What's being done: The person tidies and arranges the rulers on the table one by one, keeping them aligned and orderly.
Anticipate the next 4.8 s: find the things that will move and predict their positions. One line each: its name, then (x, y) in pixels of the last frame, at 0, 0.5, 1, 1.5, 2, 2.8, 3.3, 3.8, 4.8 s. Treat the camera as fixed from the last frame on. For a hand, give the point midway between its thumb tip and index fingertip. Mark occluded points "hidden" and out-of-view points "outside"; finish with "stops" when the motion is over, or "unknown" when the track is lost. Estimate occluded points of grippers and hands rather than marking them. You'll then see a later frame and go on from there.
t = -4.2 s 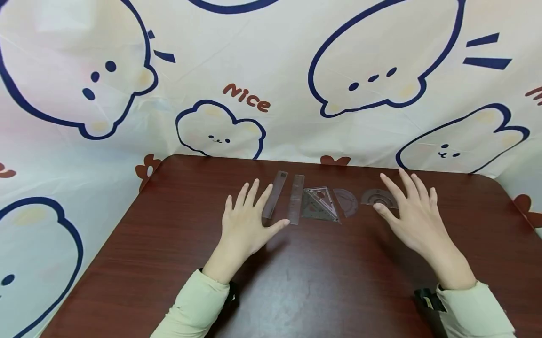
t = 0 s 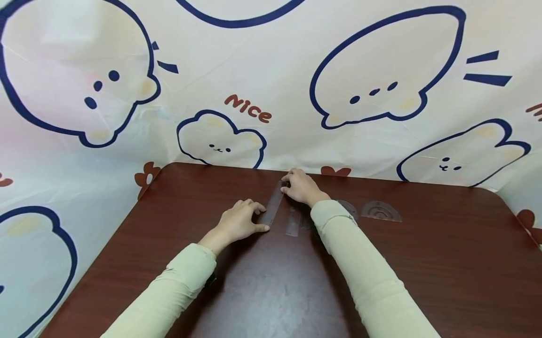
clear straight ruler with dark label: (274, 205) (276, 204) (275, 201) (276, 201) (273, 201) (261, 215) (243, 222) (226, 239) (180, 255)
left hand: (262, 220) (262, 220) (261, 220) (262, 220) (257, 221) (242, 235) (226, 243) (206, 256) (167, 272)
right hand: (275, 185) (278, 183) (274, 178) (276, 177) (274, 177) (258, 187) (242, 193) (224, 204) (183, 219)

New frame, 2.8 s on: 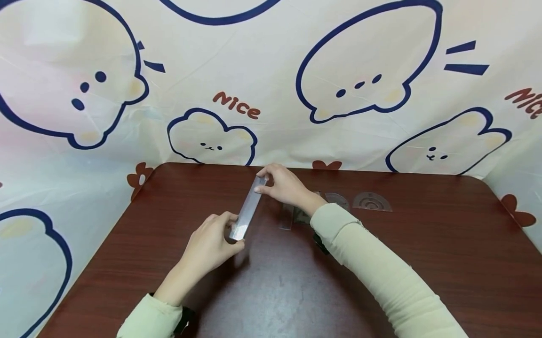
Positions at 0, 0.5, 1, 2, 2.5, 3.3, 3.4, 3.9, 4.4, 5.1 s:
clear straight ruler with dark label: (249, 208) (231, 215) (213, 230) (172, 246) (173, 249) (170, 257) stops
left hand: (234, 231) (218, 239) (200, 253) (161, 270) (161, 273) (158, 281) (157, 281) (158, 281) (160, 271) (195, 260)
right hand: (250, 183) (234, 190) (216, 201) (176, 218) (177, 221) (178, 230) (177, 230) (178, 231) (183, 224) (196, 219)

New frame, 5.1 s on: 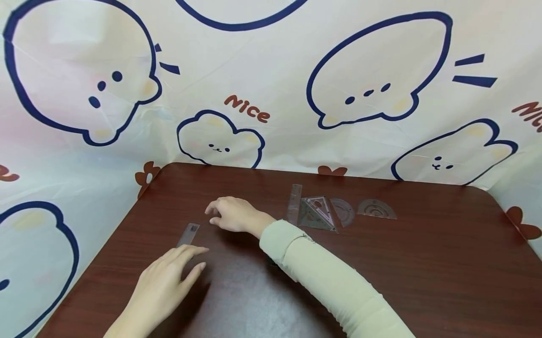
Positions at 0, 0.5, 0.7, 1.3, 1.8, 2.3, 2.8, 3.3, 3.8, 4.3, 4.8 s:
left hand: (201, 259) (217, 252) (220, 250) (237, 246) (248, 247) (260, 240) (271, 238) (276, 228) (283, 222) stops
right hand: (203, 219) (222, 214) (232, 208) (255, 203) (273, 199) (289, 194) (295, 190) (296, 185) (296, 186) stops

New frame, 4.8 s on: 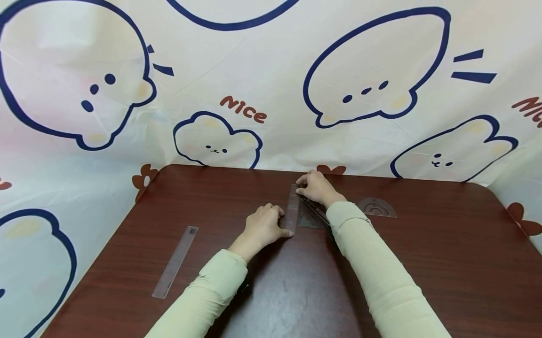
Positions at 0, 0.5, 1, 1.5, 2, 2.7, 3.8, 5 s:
clear straight ruler with printed markings: (292, 209) (293, 210) (292, 212) (292, 211) (293, 211) (293, 214) (281, 233) (257, 245)
left hand: (283, 225) (285, 224) (284, 224) (285, 222) (283, 224) (281, 227) (261, 240) (234, 261)
right hand: (291, 188) (292, 187) (290, 185) (288, 183) (287, 181) (285, 183) (271, 193) (252, 210)

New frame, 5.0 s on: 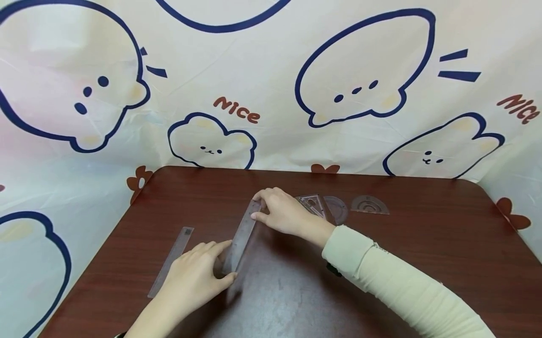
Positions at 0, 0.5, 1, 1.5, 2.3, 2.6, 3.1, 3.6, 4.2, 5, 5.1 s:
clear straight ruler with printed markings: (243, 237) (224, 252) (216, 263) (209, 267) (193, 270) (189, 268) (186, 268) (189, 266) (187, 266) (192, 263) (192, 263)
left hand: (229, 260) (219, 273) (212, 283) (206, 288) (194, 289) (189, 288) (184, 290) (185, 290) (183, 290) (193, 281) (196, 279)
right hand: (247, 209) (235, 219) (227, 227) (219, 231) (205, 235) (202, 236) stops

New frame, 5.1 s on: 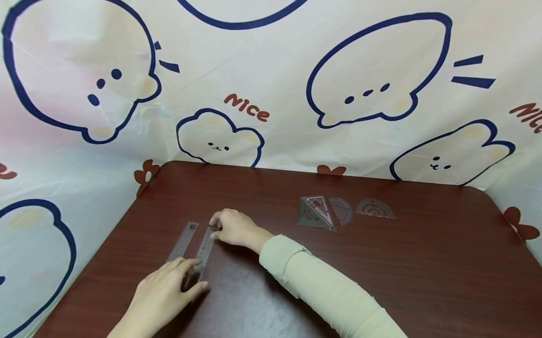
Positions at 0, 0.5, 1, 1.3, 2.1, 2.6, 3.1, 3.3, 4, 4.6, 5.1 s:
left hand: (200, 275) (213, 267) (225, 266) (233, 265) (249, 259) (260, 252) (271, 245) (274, 244) (280, 241) (285, 237) (287, 232)
right hand: (205, 231) (213, 224) (225, 219) (231, 216) (254, 212) (270, 211) (284, 208) (289, 207) (293, 210) (291, 204) (289, 203)

